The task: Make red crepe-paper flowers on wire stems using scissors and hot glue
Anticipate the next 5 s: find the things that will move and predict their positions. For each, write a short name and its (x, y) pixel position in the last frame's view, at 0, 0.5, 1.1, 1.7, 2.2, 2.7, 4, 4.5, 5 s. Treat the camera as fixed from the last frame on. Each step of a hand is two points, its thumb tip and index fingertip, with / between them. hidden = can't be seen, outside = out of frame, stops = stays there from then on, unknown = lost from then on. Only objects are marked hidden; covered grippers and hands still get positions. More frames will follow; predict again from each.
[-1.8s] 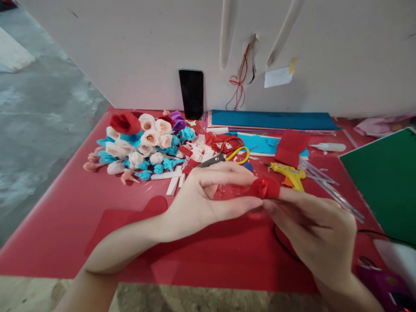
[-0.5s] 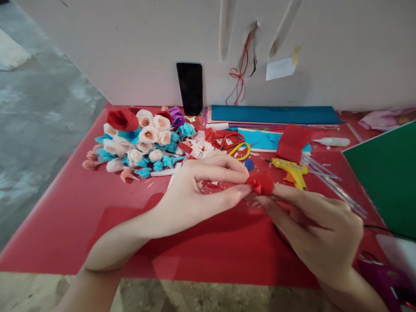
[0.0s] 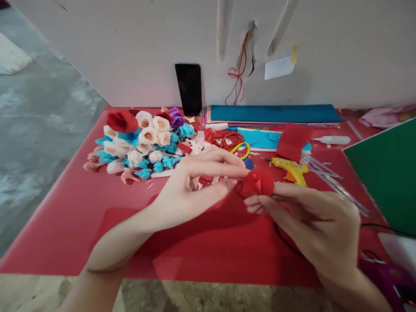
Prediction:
red crepe-paper flower on wire stem: (257, 183) (252, 202) (250, 200) (247, 207) (250, 203) (247, 200) (251, 212) (253, 212) (248, 208)
left hand: (236, 181)/(264, 182) (247, 209)/(255, 208) (251, 210)/(265, 199) (244, 212)/(254, 212) (250, 208)/(268, 177) (249, 208)/(268, 178) unknown
right hand: (261, 201)/(260, 202) (260, 215)/(255, 219) (261, 211)/(261, 218) (264, 214)/(266, 221) (270, 210)/(272, 222) (270, 208)/(265, 214) (271, 217)/(273, 227) (274, 220)/(271, 230) (271, 217)/(262, 218)

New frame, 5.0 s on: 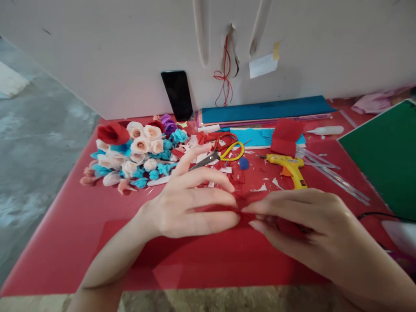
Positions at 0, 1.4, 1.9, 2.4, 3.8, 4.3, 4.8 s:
red crepe-paper flower on wire stem: (235, 209) (239, 214) (240, 209) (242, 216) (241, 189) (241, 189) (230, 182)
left hand: (232, 210)/(225, 221) (227, 210)/(232, 216) (226, 214)/(239, 234) unknown
right hand: (258, 216)/(248, 218) (262, 194)/(252, 173) (245, 214)/(246, 217) (248, 220)/(249, 227) (246, 197)/(249, 200) (246, 197)/(248, 200) (276, 177)/(275, 186)

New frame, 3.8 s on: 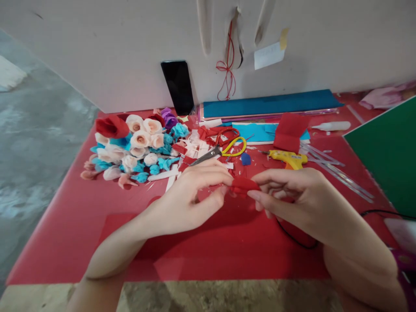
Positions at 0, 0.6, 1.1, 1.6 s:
red crepe-paper flower on wire stem: (244, 185) (244, 184) (233, 177) (216, 160)
left hand: (225, 186)/(228, 201) (237, 189)/(233, 196) (224, 176)/(221, 186) (206, 163)/(202, 176)
right hand: (249, 193)/(252, 196) (249, 193)/(251, 196) (282, 173)/(280, 182) (294, 161)/(296, 159)

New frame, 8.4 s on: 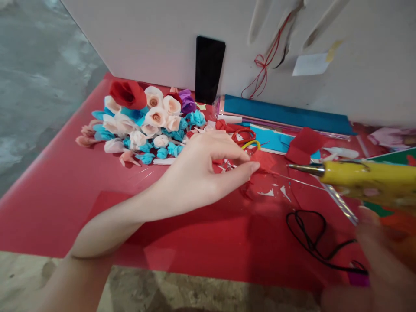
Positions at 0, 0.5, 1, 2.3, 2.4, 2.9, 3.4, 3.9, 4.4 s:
red crepe-paper flower on wire stem: (261, 162) (247, 174) (262, 194) (281, 215) (287, 215) (294, 218) (298, 218) (294, 211) (289, 208)
yellow hot glue gun: hidden (324, 169) (324, 185) stops
left hand: (259, 166)/(241, 187) (241, 173)/(230, 185) (255, 191)/(240, 204) (279, 208)/(262, 227) (282, 196)/(275, 226) (282, 225)/(296, 227) (291, 232)/(296, 232) (288, 224)/(280, 220) (284, 216)/(279, 212)

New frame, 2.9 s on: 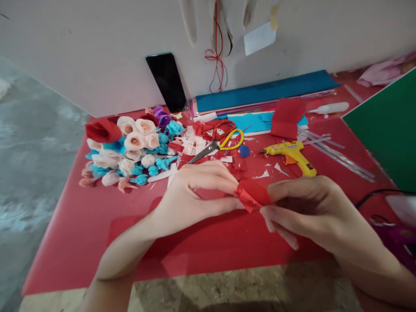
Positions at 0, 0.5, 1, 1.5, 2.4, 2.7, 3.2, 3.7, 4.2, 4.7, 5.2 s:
red crepe-paper flower on wire stem: (253, 194) (254, 194) (253, 188) (252, 186) (251, 184) (258, 180) (251, 180) (234, 168) (237, 169) (246, 178) (244, 178)
left hand: (244, 204)/(252, 202) (249, 208)/(251, 207) (249, 201)/(242, 199) (248, 195)/(242, 193) (244, 192)/(246, 190) (248, 195)/(254, 191) (245, 189)/(252, 191) (233, 177)/(237, 177) (236, 181)/(236, 182) (247, 189)/(246, 190) (243, 188)/(246, 189)
right hand: (261, 222)/(268, 222) (260, 226)/(272, 227) (255, 216)/(263, 221) (254, 204)/(260, 210) (257, 198)/(260, 204) (260, 201)/(264, 207) (259, 198)/(259, 214) (290, 149)/(287, 159) (260, 179)/(250, 174) (256, 193)/(258, 197) (264, 191)/(264, 199)

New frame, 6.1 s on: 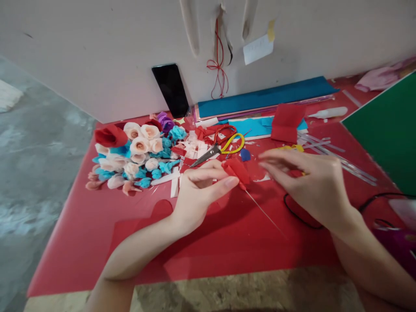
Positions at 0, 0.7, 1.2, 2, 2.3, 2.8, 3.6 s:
red crepe-paper flower on wire stem: (237, 172) (243, 179) (244, 182) (241, 183) (241, 184) (244, 193) (243, 193)
left hand: (237, 179)/(235, 184) (243, 189)/(241, 189) (246, 195)/(246, 191) (246, 195)/(242, 194) (248, 196)/(241, 192) (256, 207)/(250, 201) (250, 201)/(251, 197)
right hand: (268, 162)/(262, 162) (253, 200)/(252, 197) (256, 200)/(249, 201) (252, 203)/(240, 204) (252, 205)/(245, 206) (258, 203)/(256, 213) (260, 201)/(256, 202)

